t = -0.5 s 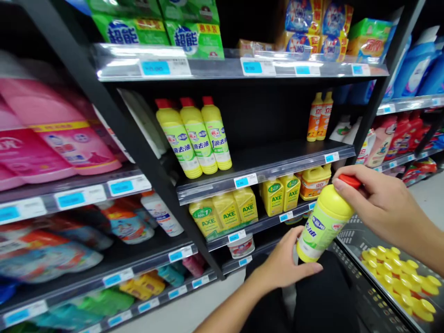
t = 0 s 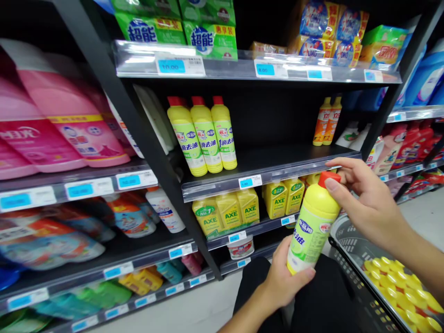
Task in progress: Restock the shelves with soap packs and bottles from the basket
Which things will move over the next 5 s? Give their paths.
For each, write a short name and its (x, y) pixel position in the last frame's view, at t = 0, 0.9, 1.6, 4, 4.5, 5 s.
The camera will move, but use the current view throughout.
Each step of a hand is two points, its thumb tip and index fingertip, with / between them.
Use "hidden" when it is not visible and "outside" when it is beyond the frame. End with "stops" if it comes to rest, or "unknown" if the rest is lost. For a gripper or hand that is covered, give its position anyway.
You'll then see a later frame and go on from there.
yellow detergent bottle with red cap: (312, 225) (275, 134) (246, 128) hidden hidden (231, 127)
left hand: (313, 272)/(303, 238) (272, 171)/(269, 161) (259, 161)/(256, 152) unknown
right hand: (324, 180)/(323, 168) (264, 156)/(270, 149) (240, 136)/(242, 132) outside (380, 275)/(381, 275) (369, 265)/(368, 266)

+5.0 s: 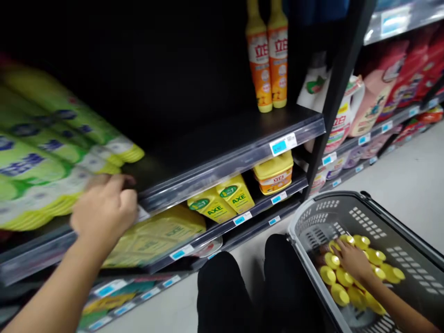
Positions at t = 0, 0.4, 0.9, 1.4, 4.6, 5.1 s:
orange dish soap bottle with yellow cap: hidden hidden hidden (328, 239) (173, 93) (178, 91)
right hand: (333, 243)/(334, 241) (333, 238)/(332, 236) (332, 238)/(333, 235) (336, 234)/(338, 235) unknown

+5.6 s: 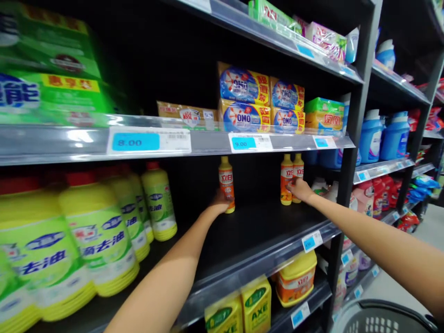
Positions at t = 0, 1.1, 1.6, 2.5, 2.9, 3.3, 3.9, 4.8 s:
orange dish soap bottle with yellow cap: (287, 179) (286, 178) (252, 179) (242, 181) stops
orange dish soap bottle with yellow cap: (298, 173) (298, 173) (298, 173) (298, 173) (298, 177) (281, 178) (254, 179) (253, 180)
left hand: (235, 199)/(226, 191) (236, 199)/(227, 191) (236, 198)/(227, 191) (236, 197)/(228, 191) (236, 197)/(228, 191) (236, 197)/(228, 191) (236, 197)/(228, 191) (243, 196)/(238, 188)
right hand: (287, 186)/(289, 183) (281, 188)/(290, 186) (246, 191)/(258, 186) (273, 179)/(283, 173) (291, 187)/(300, 179) unknown

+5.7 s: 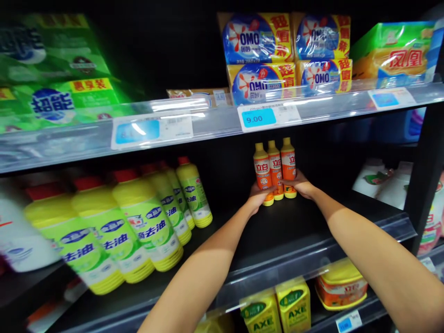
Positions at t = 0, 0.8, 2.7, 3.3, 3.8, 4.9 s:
orange dish soap bottle with yellow cap: hidden hidden hidden hidden outside (324, 180)
left hand: (279, 186)/(271, 177) (280, 190)/(268, 179) outside outside outside (299, 284)/(296, 267)
right hand: (278, 181)/(283, 172) (277, 186)/(280, 174) outside outside outside (311, 175)/(322, 166)

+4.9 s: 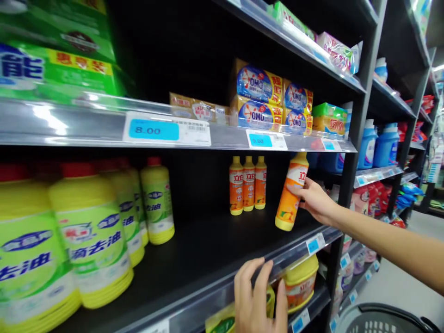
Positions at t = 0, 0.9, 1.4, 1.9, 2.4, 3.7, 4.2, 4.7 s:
orange dish soap bottle with yellow cap: (291, 192) (272, 181) stops
orange dish soap bottle with yellow cap: hidden hidden hidden hidden hidden outside (353, 290) (305, 250)
left hand: (273, 279)/(272, 263) (261, 277)/(263, 264) (260, 276)/(263, 264) (267, 282)/(265, 270) outside outside outside/(334, 315) (311, 299)/(289, 273)
right hand: (284, 188)/(290, 182) (266, 181)/(271, 176) (263, 180)/(268, 176) (312, 211)/(311, 203) outside (409, 316)/outside (345, 226)/(360, 242) (302, 247)/(303, 227)

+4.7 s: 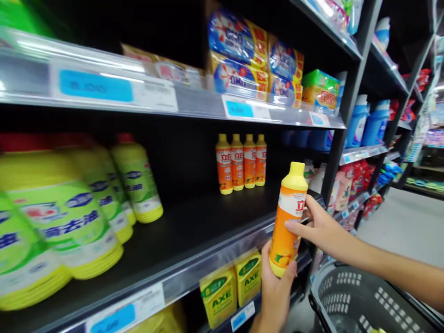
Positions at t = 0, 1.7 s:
orange dish soap bottle with yellow cap: (288, 220) (230, 168)
left hand: (291, 258)/(274, 241) (271, 262)/(267, 239)
right hand: (284, 218)/(287, 201) (228, 173)/(237, 162)

